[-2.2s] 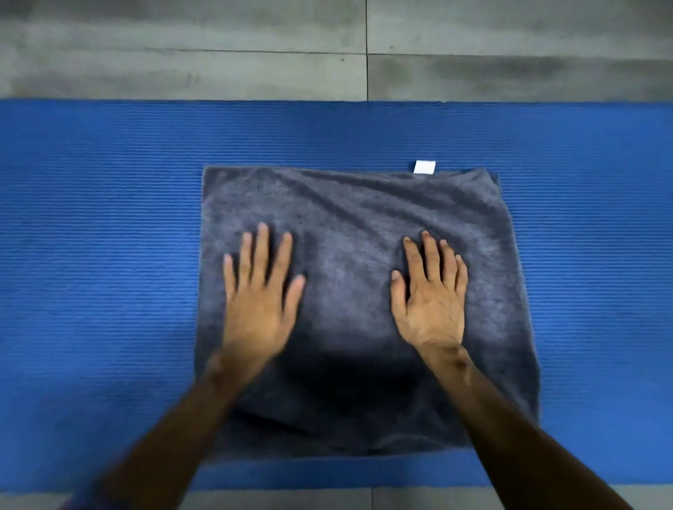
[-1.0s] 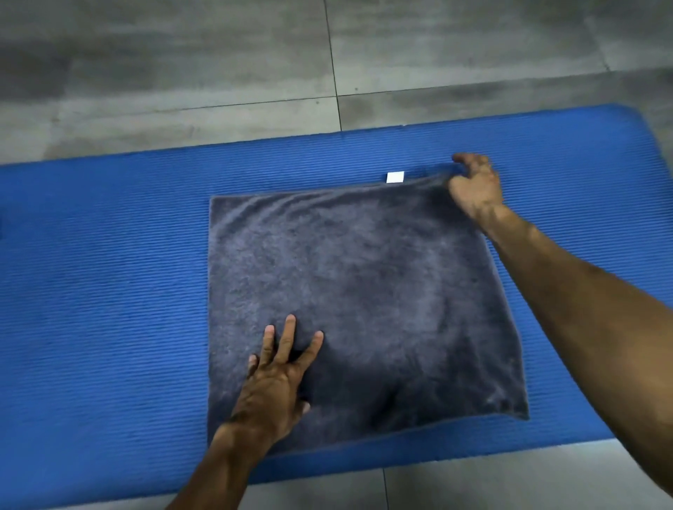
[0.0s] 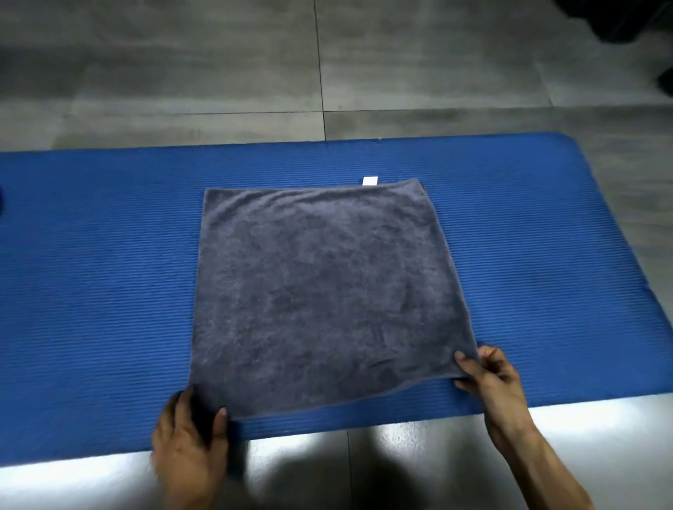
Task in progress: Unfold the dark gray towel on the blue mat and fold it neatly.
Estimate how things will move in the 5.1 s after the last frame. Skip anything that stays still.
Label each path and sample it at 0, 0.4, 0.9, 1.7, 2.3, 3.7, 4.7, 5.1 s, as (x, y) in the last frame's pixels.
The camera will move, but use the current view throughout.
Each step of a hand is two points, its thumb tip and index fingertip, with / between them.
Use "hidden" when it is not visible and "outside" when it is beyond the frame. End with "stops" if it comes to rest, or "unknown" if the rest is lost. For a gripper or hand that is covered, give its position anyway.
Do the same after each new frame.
dark gray towel: (328, 292) (326, 294) (326, 296) (328, 310) (330, 351) (323, 324) stops
left hand: (226, 411)/(196, 395) (206, 414)/(205, 418) (176, 344)/(184, 344) (234, 390)/(255, 345) (205, 367)/(210, 348) (180, 285)/(182, 272) (212, 361)/(184, 336) (232, 361)/(215, 323)
right hand: (456, 356)/(469, 359) (460, 365)/(477, 364) (474, 312)/(474, 308) (462, 361)/(454, 346) (443, 347)/(444, 338) (433, 253)/(435, 246) (397, 288)/(406, 258) (322, 317)/(319, 308)

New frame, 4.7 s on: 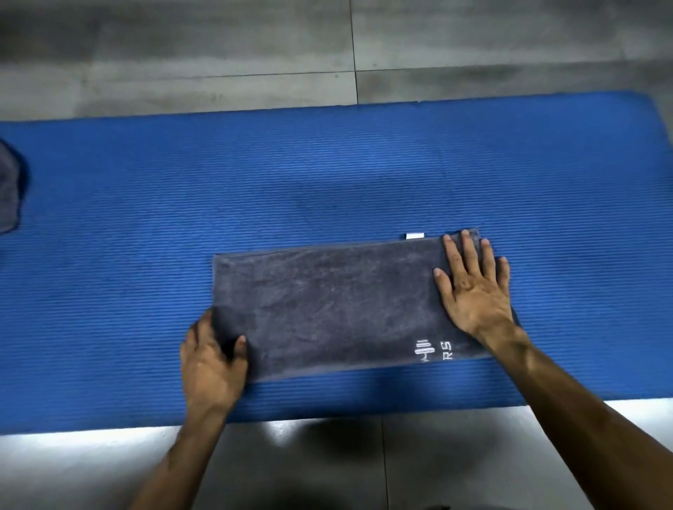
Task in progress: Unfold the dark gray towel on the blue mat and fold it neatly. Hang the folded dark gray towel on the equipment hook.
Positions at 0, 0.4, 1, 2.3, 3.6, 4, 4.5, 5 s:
dark gray towel: (360, 305) (365, 307) (432, 302) (426, 293) (425, 354) (411, 349) (447, 352) hidden
left hand: (243, 340)/(214, 313) (265, 344)/(247, 303) (377, 357)/(384, 316) (399, 378)/(398, 338) (347, 321)/(352, 306) (352, 408)/(366, 374) (242, 314)/(261, 281) unknown
right hand: (438, 270)/(448, 237) (360, 301)/(355, 290) (485, 273)/(488, 238) (452, 275)/(459, 241) (484, 283)/(484, 264) (417, 339)/(412, 311) (415, 322)/(412, 304) unknown

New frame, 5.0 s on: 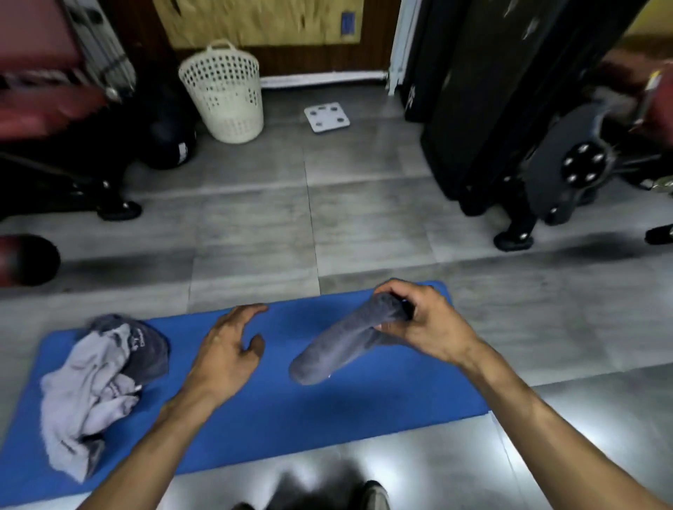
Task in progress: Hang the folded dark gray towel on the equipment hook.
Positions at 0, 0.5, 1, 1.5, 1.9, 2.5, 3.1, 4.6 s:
dark gray towel: (352, 336) (428, 209) (495, 101) outside outside outside outside outside
left hand: (257, 339)/(268, 308) (195, 205)/(210, 122) (361, 26)/outside outside outside outside outside outside
right hand: (382, 326)/(375, 305) (492, 156)/(487, 66) outside outside outside outside outside outside

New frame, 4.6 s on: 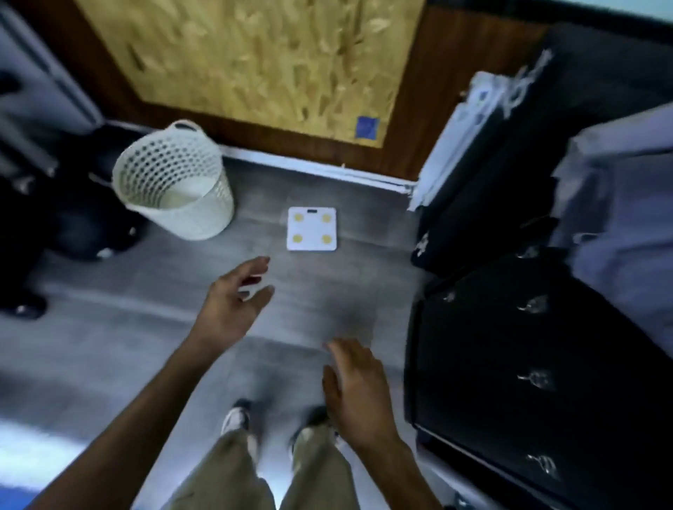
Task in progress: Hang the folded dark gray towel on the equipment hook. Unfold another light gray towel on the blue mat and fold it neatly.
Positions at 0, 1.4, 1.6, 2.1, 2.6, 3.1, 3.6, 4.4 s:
left hand: (272, 290)/(269, 261) outside outside outside outside outside outside outside
right hand: (328, 368)/(323, 348) outside outside outside outside outside outside outside

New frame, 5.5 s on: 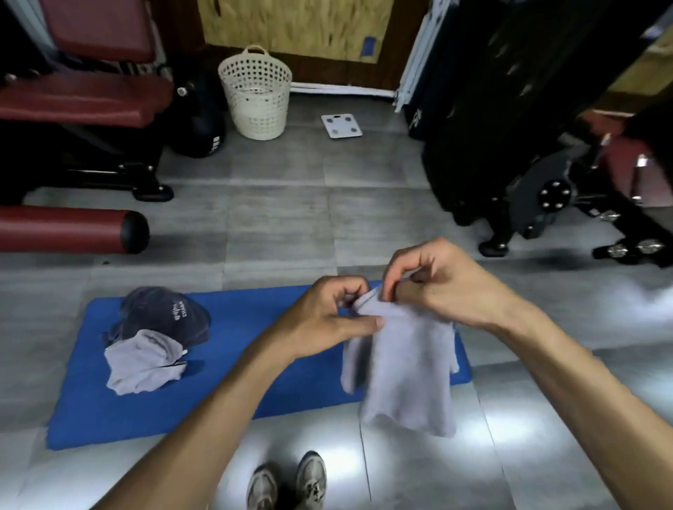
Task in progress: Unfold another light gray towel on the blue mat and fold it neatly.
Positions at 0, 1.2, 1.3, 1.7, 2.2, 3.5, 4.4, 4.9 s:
light gray towel: (405, 358) (416, 332) (424, 332) (466, 286) (458, 256) (425, 317) (409, 327) (422, 379)
left hand: (382, 323)/(366, 318) (336, 313)/(317, 299) (358, 301)/(335, 292) (479, 290)/(447, 296) (563, 172)/(556, 183) (471, 289)/(452, 259) (351, 297)/(341, 286) (308, 347)/(290, 349)
right hand: (396, 293)/(382, 302) (527, 295)/(570, 301) (547, 300)/(589, 290) (577, 239)/(595, 251) (540, 289)/(517, 268) (475, 287)/(478, 287) (518, 347)/(535, 342) (515, 346)/(521, 342)

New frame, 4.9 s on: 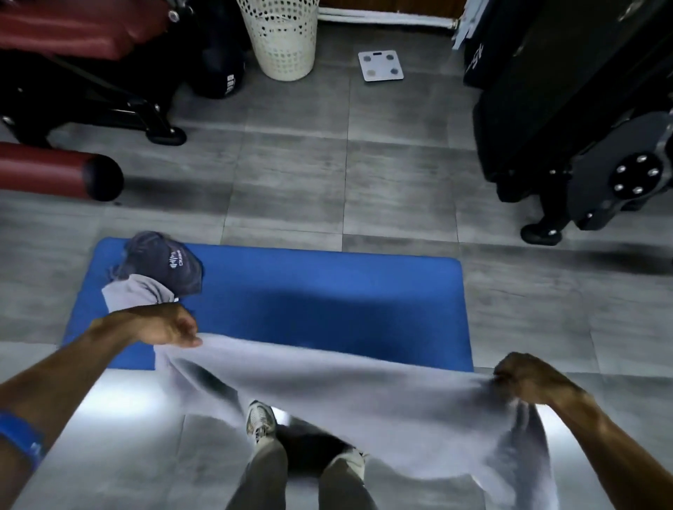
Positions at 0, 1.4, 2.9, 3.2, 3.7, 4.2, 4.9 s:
light gray towel: (357, 400) (339, 306) (345, 316) (345, 316) (345, 316) (312, 325) (298, 327)
left hand: (205, 344)/(177, 344) (272, 338)/(270, 338) (350, 355)/(363, 329) (350, 355)/(363, 330) (344, 351)/(353, 331) (253, 344)/(240, 344) (248, 359)/(234, 353)
right hand: (491, 388)/(500, 386) (405, 347)/(401, 346) (420, 340)/(429, 337) (409, 299)/(414, 291) (352, 314)/(353, 307) (266, 291)/(264, 284) (256, 287)/(253, 284)

